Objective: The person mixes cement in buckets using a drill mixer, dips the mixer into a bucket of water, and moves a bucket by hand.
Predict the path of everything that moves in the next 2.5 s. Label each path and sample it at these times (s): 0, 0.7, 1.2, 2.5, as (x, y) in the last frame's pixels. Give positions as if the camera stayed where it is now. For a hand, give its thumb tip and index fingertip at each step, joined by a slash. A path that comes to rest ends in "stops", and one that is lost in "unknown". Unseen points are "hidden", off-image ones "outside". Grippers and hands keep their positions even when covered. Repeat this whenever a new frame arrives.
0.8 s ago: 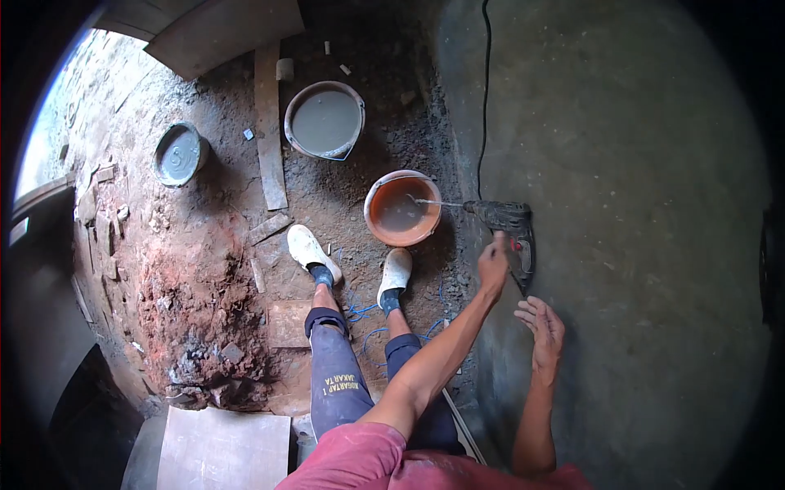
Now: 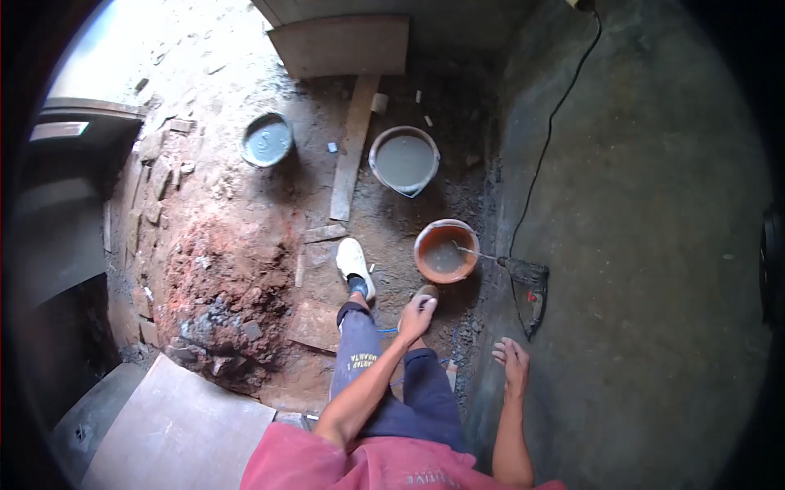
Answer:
pale-rimmed bucket of grey cement with wire handle: (404, 160) (406, 162) (391, 145) (318, 147)
left hand: (433, 298)/(429, 295) (366, 286)/(340, 267) (367, 266)/(341, 253) (146, 404)/(155, 408)
right hand: (509, 338)/(502, 336) (422, 192)/(422, 200) (409, 148)/(414, 153) (359, 103)/(357, 111)

